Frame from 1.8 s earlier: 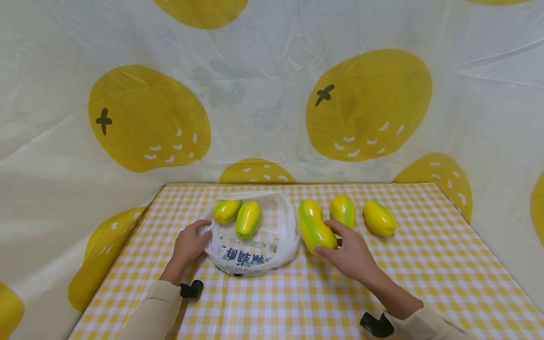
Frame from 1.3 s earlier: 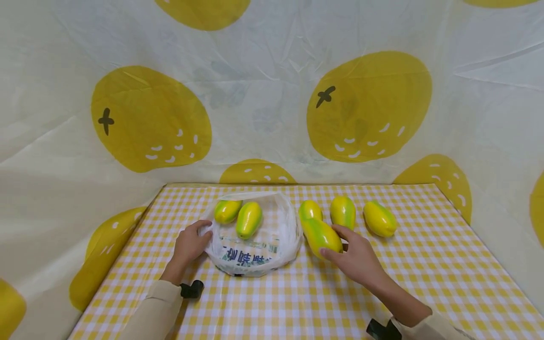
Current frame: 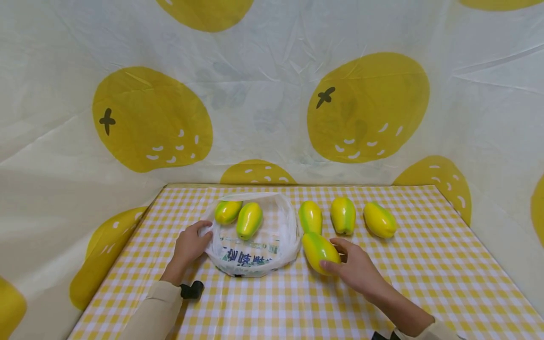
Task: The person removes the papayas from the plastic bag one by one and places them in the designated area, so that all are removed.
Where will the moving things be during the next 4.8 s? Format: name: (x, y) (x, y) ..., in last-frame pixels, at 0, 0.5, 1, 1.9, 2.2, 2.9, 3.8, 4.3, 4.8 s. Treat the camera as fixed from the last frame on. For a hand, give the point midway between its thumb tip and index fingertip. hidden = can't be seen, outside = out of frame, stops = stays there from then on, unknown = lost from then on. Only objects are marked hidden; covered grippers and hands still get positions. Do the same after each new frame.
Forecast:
right hand: (330, 252) (329, 254) (328, 257) (314, 235) (299, 223) (268, 209) (252, 209) (253, 211) (256, 207)

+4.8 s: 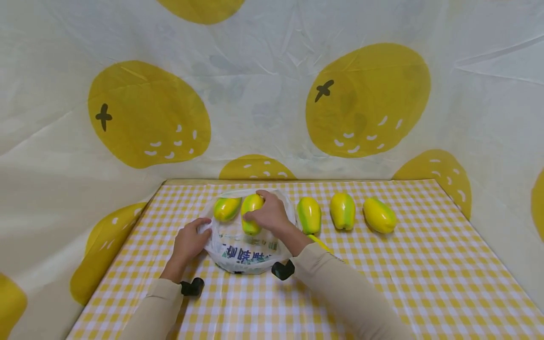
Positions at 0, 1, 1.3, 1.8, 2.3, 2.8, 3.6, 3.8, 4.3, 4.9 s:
yellow-green papaya: (252, 213) (273, 219) (283, 222) (297, 226) (306, 230) (319, 231) (330, 233) (332, 233) (341, 237) (345, 242)
right hand: (254, 204) (273, 210) (282, 211) (295, 216) (305, 221) (317, 221) (327, 223) (329, 224) (339, 228) (344, 234)

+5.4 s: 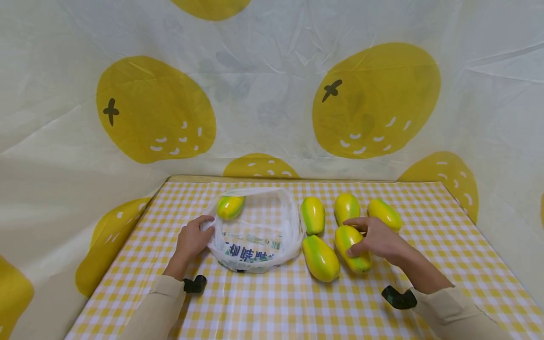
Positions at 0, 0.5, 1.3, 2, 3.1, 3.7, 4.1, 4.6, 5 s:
right hand: (351, 239) (352, 243) (351, 244) (351, 242) (316, 216) (287, 216) (271, 214) (255, 208) (248, 207)

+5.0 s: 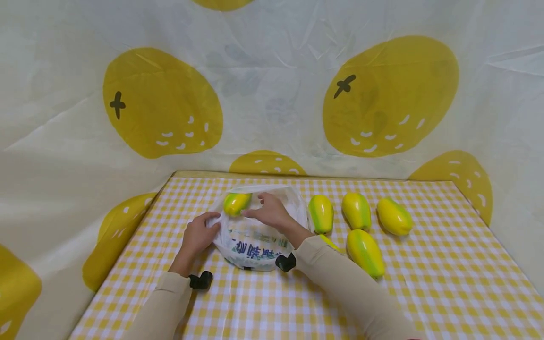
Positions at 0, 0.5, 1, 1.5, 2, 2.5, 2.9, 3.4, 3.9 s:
yellow-green papaya: (237, 203) (236, 203) (237, 202) (237, 202) (242, 205) (252, 206) (259, 208) (263, 211) (274, 216)
right hand: (255, 204) (244, 201) (241, 199) (239, 200) (244, 205) (252, 207) (259, 209) (265, 212) (277, 214)

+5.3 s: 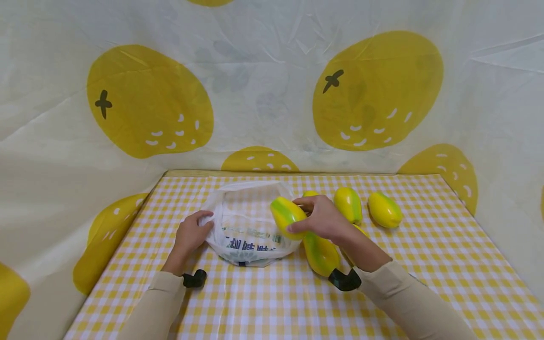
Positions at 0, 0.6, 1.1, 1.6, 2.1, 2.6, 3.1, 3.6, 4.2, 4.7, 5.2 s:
yellow-green papaya: (290, 218) (300, 218) (312, 216) (323, 215) (339, 218) (351, 218) (363, 217) (376, 221) (381, 225) (382, 226) (387, 230)
right hand: (294, 216) (305, 214) (317, 212) (329, 212) (343, 213) (357, 213) (371, 213) (384, 217) (389, 221) (389, 221) (396, 226)

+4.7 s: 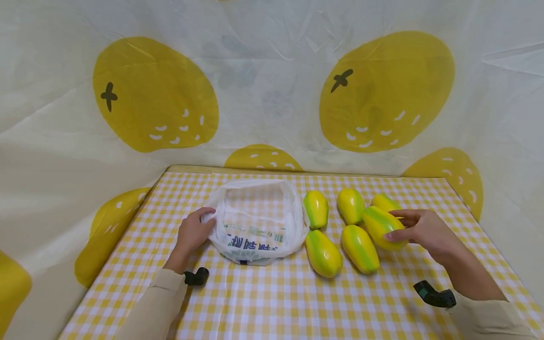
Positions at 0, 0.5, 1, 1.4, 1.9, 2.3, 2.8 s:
yellow-green papaya: (386, 229) (391, 233) (393, 238) (394, 245) (398, 249) stops
right hand: (393, 224) (400, 229) (402, 234) (403, 239) (407, 244) stops

